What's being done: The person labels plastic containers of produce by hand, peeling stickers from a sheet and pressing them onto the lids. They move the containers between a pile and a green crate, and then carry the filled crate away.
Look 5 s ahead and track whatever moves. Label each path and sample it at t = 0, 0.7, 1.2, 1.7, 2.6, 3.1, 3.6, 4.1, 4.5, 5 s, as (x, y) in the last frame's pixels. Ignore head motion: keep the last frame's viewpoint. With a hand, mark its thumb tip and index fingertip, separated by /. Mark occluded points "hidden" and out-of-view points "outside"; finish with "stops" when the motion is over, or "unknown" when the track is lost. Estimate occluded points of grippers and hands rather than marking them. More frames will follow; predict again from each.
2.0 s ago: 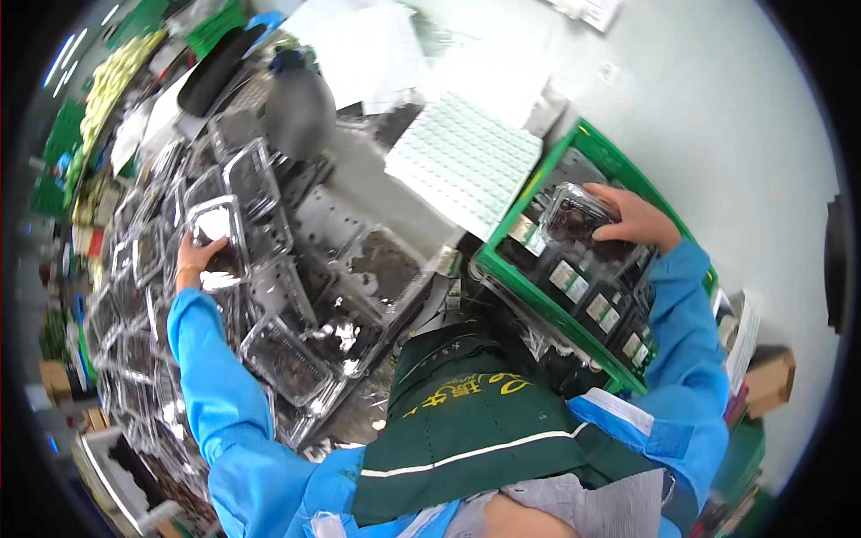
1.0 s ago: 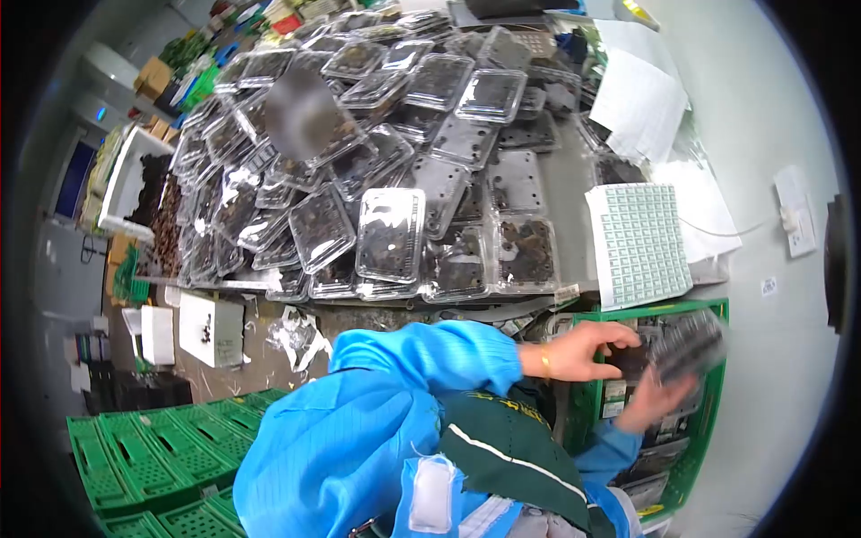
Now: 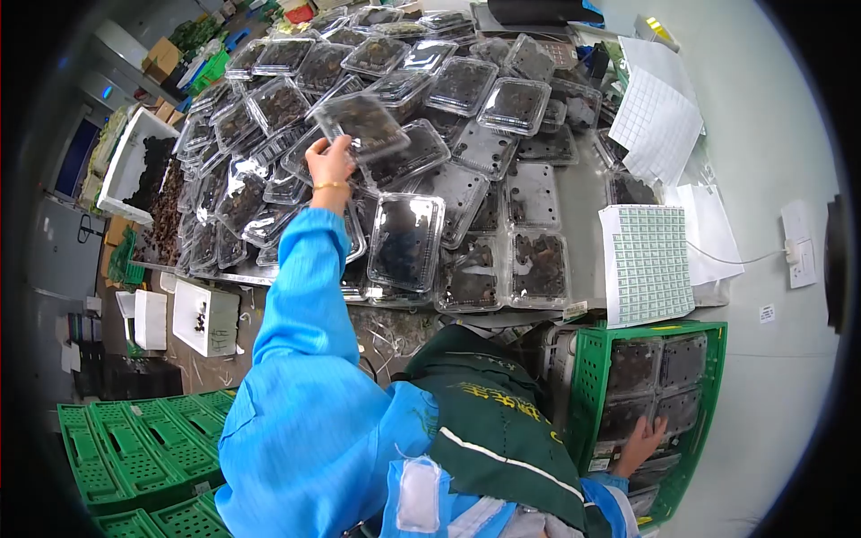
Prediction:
clear plastic produce container: (361, 128) (523, 378) (569, 394) (615, 478) (608, 469) stops
clear plastic produce container: (347, 235) (347, 235) (347, 235) (333, 237) (552, 402) (609, 502) (603, 518) (616, 508) stops
left hand: (348, 138)/(336, 137) (345, 265)/(332, 247) (313, 264)/(310, 259) (306, 259)/(306, 275) (567, 386)/(571, 364) (659, 468)/(644, 468) (663, 460)/(669, 440) (663, 461)/(679, 454) (580, 365)/(575, 359) (583, 376)/(586, 373)
right hand: (646, 419)/(667, 419) (537, 377)/(518, 341) (606, 387)/(586, 376) (621, 490)/(616, 477) (627, 509)/(619, 504) (610, 522)/(619, 497) (576, 527)/(586, 533) (631, 499)/(647, 503) (658, 468)/(668, 463) (621, 411)/(634, 394)

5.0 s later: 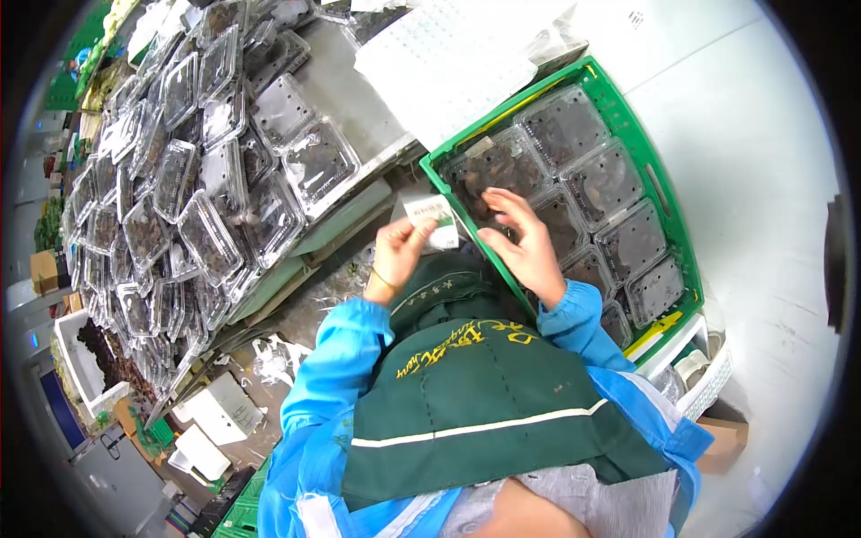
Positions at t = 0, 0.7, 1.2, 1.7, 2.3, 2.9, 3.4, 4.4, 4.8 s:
white strip of labels: (429, 221) (408, 292) (422, 299) (447, 286) (422, 309) (442, 296) (442, 300) (456, 320) (438, 281)
white and green product label: hidden (506, 194) (492, 177) stops
left hand: (429, 223)/(433, 217) (361, 264)/(406, 265) (414, 283)/(435, 282) (431, 261)/(455, 262) (387, 282)/(424, 292) (438, 284)/(457, 284) (425, 278)/(448, 278) (454, 345)/(461, 340) (424, 268)/(442, 269)
right hand: (487, 232)/(490, 203) (512, 176)/(513, 169) (487, 217)/(486, 191) (480, 304)/(474, 294) (552, 237)/(554, 230) (472, 327)/(465, 315) (473, 331)/(472, 324) (557, 248)/(554, 233) (462, 314)/(454, 299)

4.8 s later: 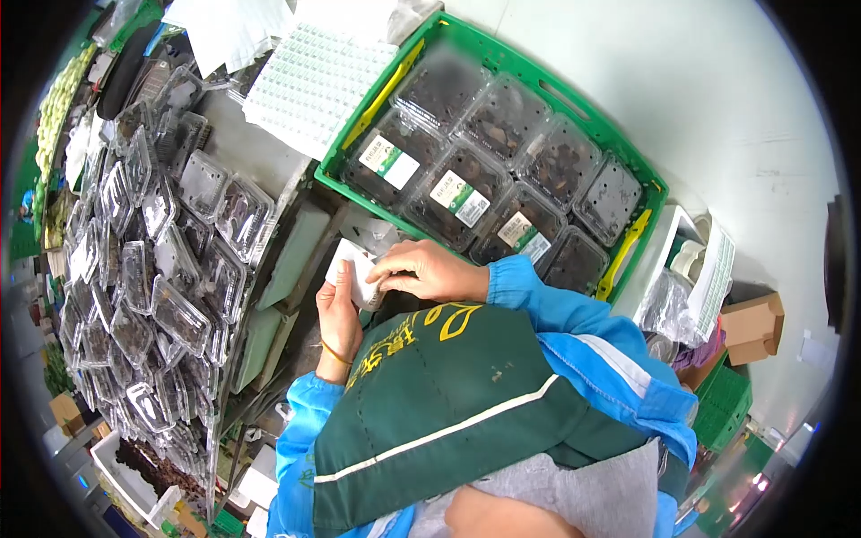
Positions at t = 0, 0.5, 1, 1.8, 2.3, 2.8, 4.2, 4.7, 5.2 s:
white strip of labels: (355, 272) (312, 263) (347, 286) (347, 257) (364, 275) (348, 252) (366, 256) (365, 253) (344, 259)
white and green product label: hidden (448, 128) (443, 87) stops
left hand: (340, 265)/(359, 260) (274, 265)/(299, 255) (344, 287)/(363, 287) (312, 251)/(332, 243) (329, 295)/(378, 288) (334, 254)/(356, 249) (341, 260)/(362, 257) (333, 258)/(354, 253) (288, 265)/(309, 254)
right hand: (388, 294)/(374, 282) (431, 105)/(429, 99) (411, 123)/(402, 97) (394, 267)/(386, 262) (500, 113)/(500, 93) (383, 283)/(365, 264) (392, 284)/(377, 272) (380, 283)/(368, 275) (480, 238)/(472, 230)

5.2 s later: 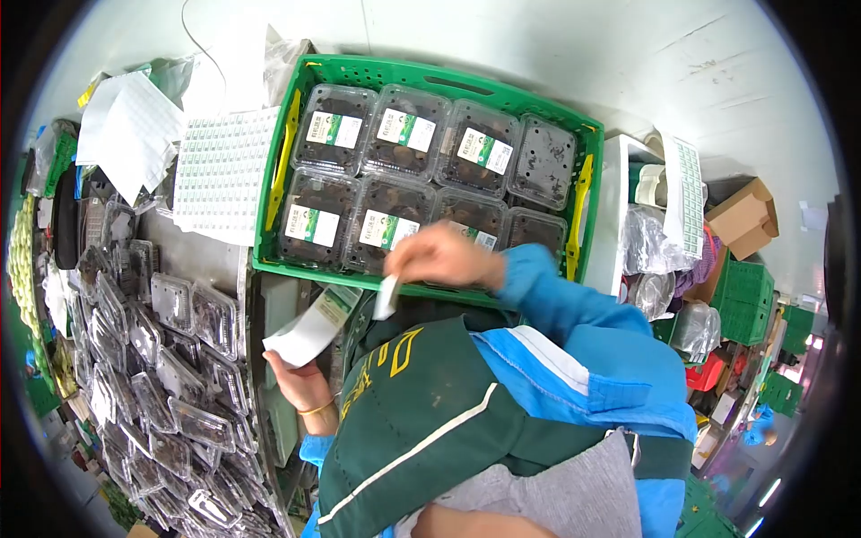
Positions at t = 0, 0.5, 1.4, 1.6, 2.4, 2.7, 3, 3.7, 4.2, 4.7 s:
white strip of labels: (309, 330) (332, 356) (305, 350) (295, 355) (267, 328) (258, 284) (259, 276) hidden hidden hidden
sheet of small green stickers: (225, 175) (225, 175) (225, 175) (225, 175) (225, 175) (225, 175) (246, 171) (219, 207) (233, 199) (265, 266)
white and green product label: (387, 295) (548, 159) stops
left hand: (264, 355)/(278, 336) (289, 354)/(326, 342) (296, 349)/(310, 336) (288, 350)/(302, 338) (265, 323)/(260, 316) (248, 286)/(253, 284) (246, 282)/(254, 279) (239, 292)/(256, 277) (177, 285)/(164, 284) (191, 301)/(148, 303)
right hand: (406, 277)/(396, 272) (542, 158)/(538, 139) (337, 354)/(321, 352) (320, 357)/(308, 353) (258, 317)/(253, 314) (222, 188)/(215, 171) (267, 125)/(271, 95) (220, 155)/(224, 145) (299, 254)/(279, 236) (259, 173)/(263, 135)

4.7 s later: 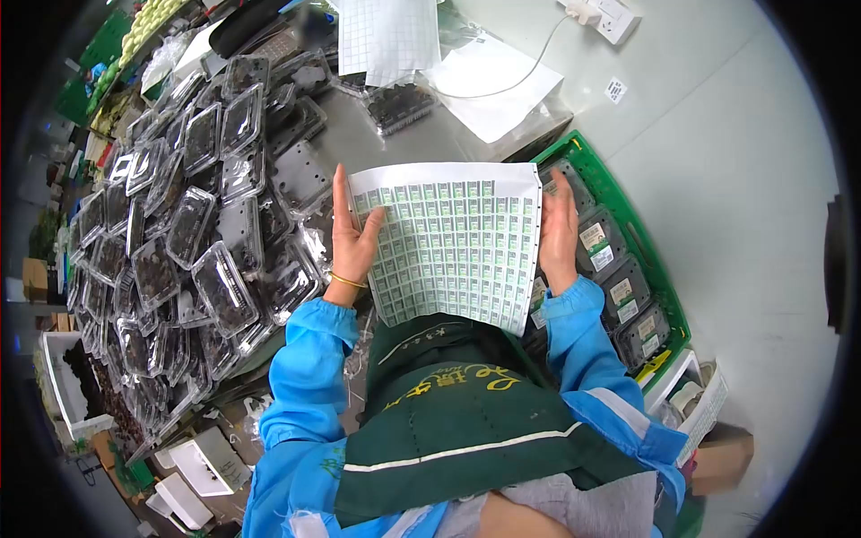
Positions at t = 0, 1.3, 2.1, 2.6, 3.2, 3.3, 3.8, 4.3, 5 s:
sheet of small green stickers: (448, 245) (448, 279) (440, 281) (437, 280) (441, 280) (442, 280) (393, 266) (381, 277) (422, 259)
left hand: (381, 209)/(340, 166) (392, 218)/(390, 219) (380, 220)/(381, 225) (380, 216)/(381, 222) (386, 212)/(389, 219) (388, 212)/(390, 218) (317, 220)/(321, 221) (309, 234)/(311, 240) (370, 199)/(378, 202)
right hand: (538, 195)/(550, 171) (519, 219)/(519, 229) (482, 221)/(483, 214) (462, 217)/(454, 180) (467, 214)/(453, 194) (467, 214)/(453, 194) (526, 213)/(548, 185) (537, 228)/(554, 203) (601, 303)/(608, 299)

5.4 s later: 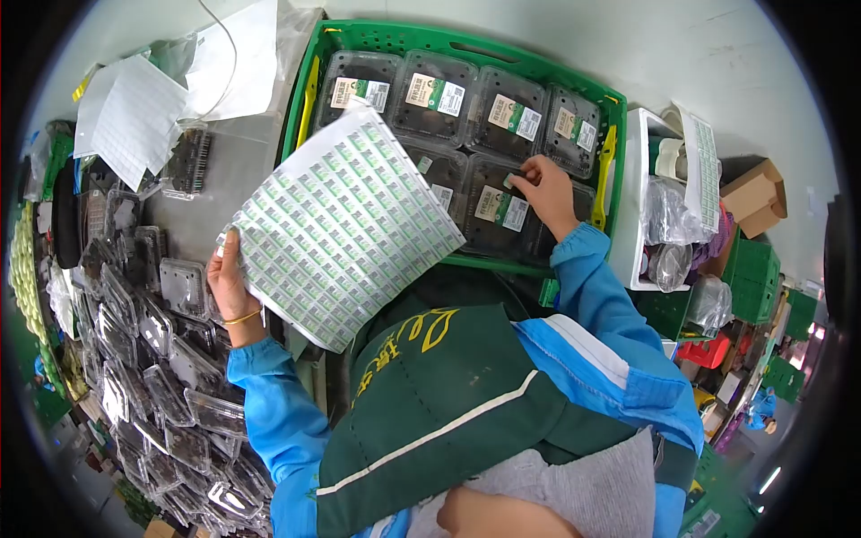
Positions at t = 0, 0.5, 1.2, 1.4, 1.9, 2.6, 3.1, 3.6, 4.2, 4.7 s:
sheet of small green stickers: (343, 226) (375, 238) (369, 240) (377, 238) (372, 237) (362, 226) (375, 216) (381, 215) (375, 221) (212, 202)
left hand: (231, 236)/(239, 233) (283, 203)/(287, 208) (285, 200)/(291, 203) (291, 195)/(296, 200) (275, 210)/(280, 211) (267, 214)/(273, 216) (277, 198)/(282, 198) (293, 187)/(298, 188) (286, 191)/(296, 192) (156, 272)/(167, 260)
right hand: (516, 180)/(524, 174) (357, 164)/(349, 145) (355, 172)/(351, 162) (335, 170)/(308, 141) (371, 107)/(364, 76) (420, 51)/(420, 33) (489, 59)/(496, 53) (493, 77)/(501, 70) (313, 177)/(311, 168) (590, 124)/(593, 108)

